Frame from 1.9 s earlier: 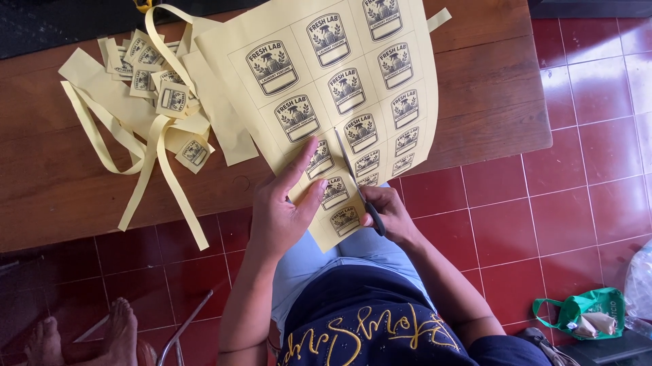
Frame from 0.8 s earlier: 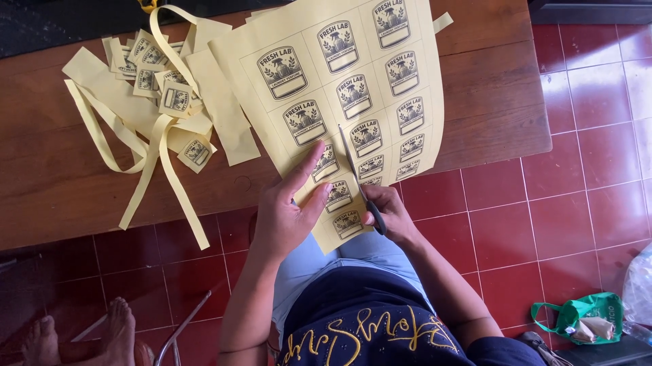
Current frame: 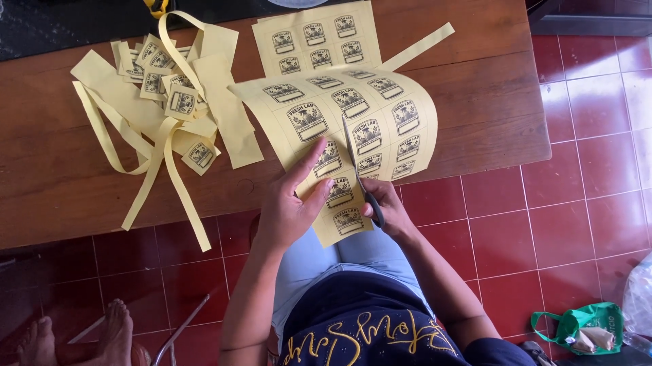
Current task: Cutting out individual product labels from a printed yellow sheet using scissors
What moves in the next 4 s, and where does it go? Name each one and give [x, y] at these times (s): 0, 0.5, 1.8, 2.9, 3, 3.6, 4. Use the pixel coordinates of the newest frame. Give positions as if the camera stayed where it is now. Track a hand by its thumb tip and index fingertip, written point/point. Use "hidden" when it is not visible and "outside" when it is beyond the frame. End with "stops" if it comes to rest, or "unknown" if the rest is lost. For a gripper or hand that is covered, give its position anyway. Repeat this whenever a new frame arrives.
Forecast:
black-handled scissors: [362, 185] [355, 164] [353, 157] [357, 154] stops
yellow printed label sheet: [351, 132] [345, 112] [336, 107] [336, 107] [337, 107] [337, 99] [338, 96]
left hand: [332, 180]/[325, 138] [326, 162]/[319, 119] [323, 159]/[310, 105] [324, 163]/[313, 110] stops
right hand: [354, 211]/[350, 207] [344, 185]/[346, 188] [341, 174]/[346, 182] [351, 171]/[356, 179] [352, 168]/[357, 177] [337, 162]/[349, 176] [346, 167]/[354, 177]

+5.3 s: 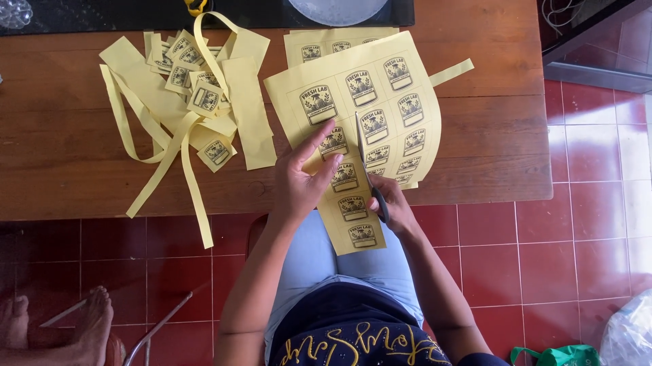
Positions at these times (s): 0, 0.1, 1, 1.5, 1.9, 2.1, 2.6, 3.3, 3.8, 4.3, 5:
black-handled scissors: [370, 183] [369, 183] [369, 180] [369, 178] [369, 176] [369, 177] [369, 175] stops
yellow printed label sheet: [365, 126] [364, 126] [366, 123] [368, 119] [369, 120] [371, 120] [372, 121] [373, 124] [372, 126] [377, 125] [380, 132]
left hand: [340, 155]/[332, 119] [340, 155]/[333, 120] [342, 158]/[337, 122] [341, 158]/[338, 120] [343, 157]/[339, 120] [344, 158]/[341, 120] [343, 159]/[342, 122] [344, 163]/[347, 126] [345, 163]/[345, 126] [346, 166]/[348, 129] [349, 169]/[349, 130]
right hand: [357, 203]/[353, 203] [359, 203]/[356, 203] [358, 200]/[355, 202] [357, 197]/[354, 199] [360, 196]/[358, 197] [360, 194]/[359, 197] [362, 193]/[365, 196] [360, 189]/[359, 193] [362, 189]/[359, 192] stops

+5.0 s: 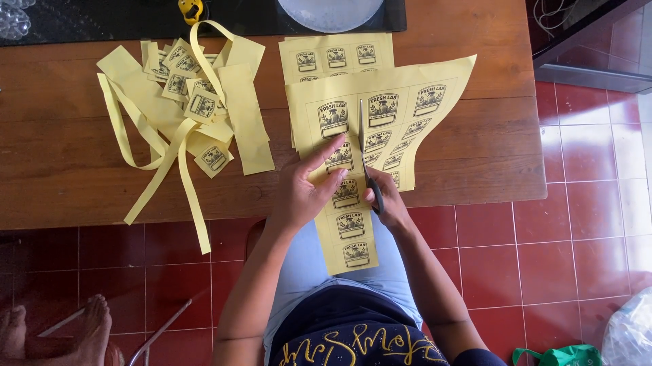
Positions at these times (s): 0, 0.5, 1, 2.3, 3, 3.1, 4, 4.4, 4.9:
left hand: [344, 171]/[343, 133] [344, 171]/[345, 131] [343, 172]/[344, 134] [346, 175]/[347, 136] [338, 149]/[336, 115] [338, 149]/[336, 113] [341, 154]/[339, 112] stops

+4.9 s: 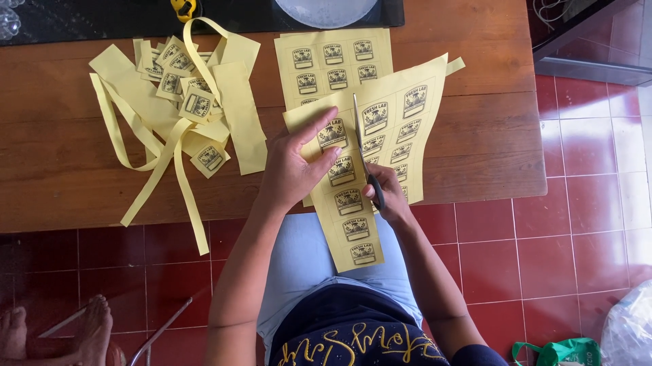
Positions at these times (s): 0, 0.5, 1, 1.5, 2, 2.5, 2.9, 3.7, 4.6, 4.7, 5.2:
black-handled scissors: [367, 170] [367, 166] [365, 163] [364, 159] [363, 154] [358, 141] [347, 122] [367, 116] [401, 139] [405, 144] [409, 122]
yellow printed label sheet: [373, 142] [374, 141] [373, 139] [373, 139] [374, 139] [371, 134] [371, 127] [398, 141] stops
yellow strip of five labels: hidden hidden hidden hidden hidden hidden hidden [320, 136] [322, 137] [324, 135] [343, 153]
left hand: [338, 151]/[338, 108] [339, 148]/[339, 104] [337, 149]/[337, 105] [338, 150]/[338, 107] [338, 149]/[340, 107] [335, 141]/[335, 98] [326, 125]/[324, 86] [306, 109]/[271, 50] [327, 95]/[326, 89] [330, 93]/[335, 84] [368, 129]/[369, 111]
right hand: [360, 189]/[361, 189] [359, 184]/[365, 187] [359, 180]/[364, 185] [357, 176]/[364, 182] [356, 171]/[363, 179] [351, 155]/[358, 167] [338, 135]/[347, 149] [344, 138]/[349, 139] [371, 159]/[379, 150] [375, 164]/[385, 156] [379, 137]/[394, 126]

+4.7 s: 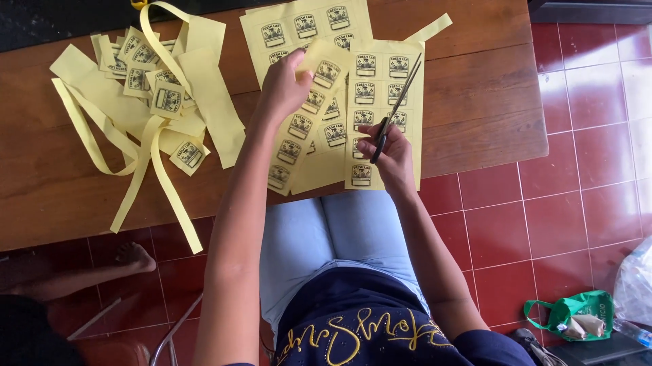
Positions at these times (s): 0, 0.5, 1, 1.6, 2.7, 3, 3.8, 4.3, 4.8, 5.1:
black-handled scissors: [389, 119] [389, 95] [475, 122] [364, 143] [342, 172] [343, 168] [343, 166] [343, 164] stops
yellow strip of five labels: [304, 118] [320, 137] [335, 151] [283, 134] [272, 141] [272, 142] [277, 137] stops
left hand: [304, 71]/[309, 61] [341, 108]/[339, 88] [337, 162]/[318, 140] [298, 141]/[288, 136] [302, 142]/[294, 134] [307, 149]/[302, 141] [305, 145]/[296, 135] [306, 144]/[297, 134] [307, 141]/[295, 130] [310, 142]/[302, 133]
right hand: [359, 144]/[369, 133] [359, 114]/[374, 101] [400, 138]/[425, 125] [350, 168]/[354, 166] [338, 201]/[334, 195] [339, 198]/[335, 193] [340, 197]/[337, 193] [338, 196]/[338, 194] [339, 189]/[342, 195] [337, 187]/[343, 195]

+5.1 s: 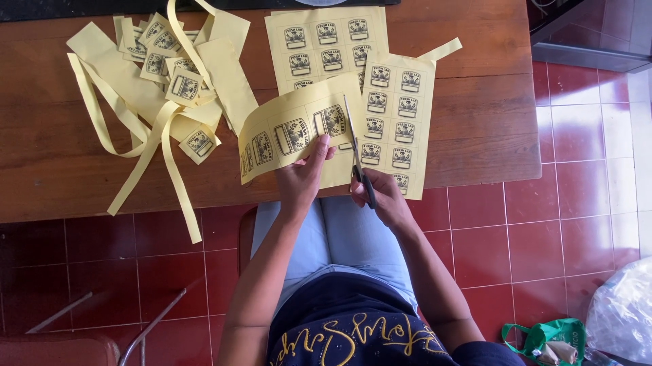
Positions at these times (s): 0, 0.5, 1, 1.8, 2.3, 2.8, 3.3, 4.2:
black-handled scissors: [358, 161] [357, 158] [357, 151] [360, 149] [360, 148] [362, 145] [361, 143] [354, 134]
left hand: [328, 140]/[320, 131] [328, 136]/[324, 131] [332, 134]/[329, 130] [332, 133]/[328, 127] [335, 134]/[330, 128] [339, 136]/[330, 129] [337, 137]/[332, 131] [332, 123]/[329, 120]
right hand: [349, 186]/[351, 196] [347, 180]/[350, 194] [348, 173]/[350, 188] [350, 169]/[352, 185] [351, 167]/[354, 183] [353, 165]/[355, 182] [351, 164]/[355, 181] [344, 147]/[354, 168]

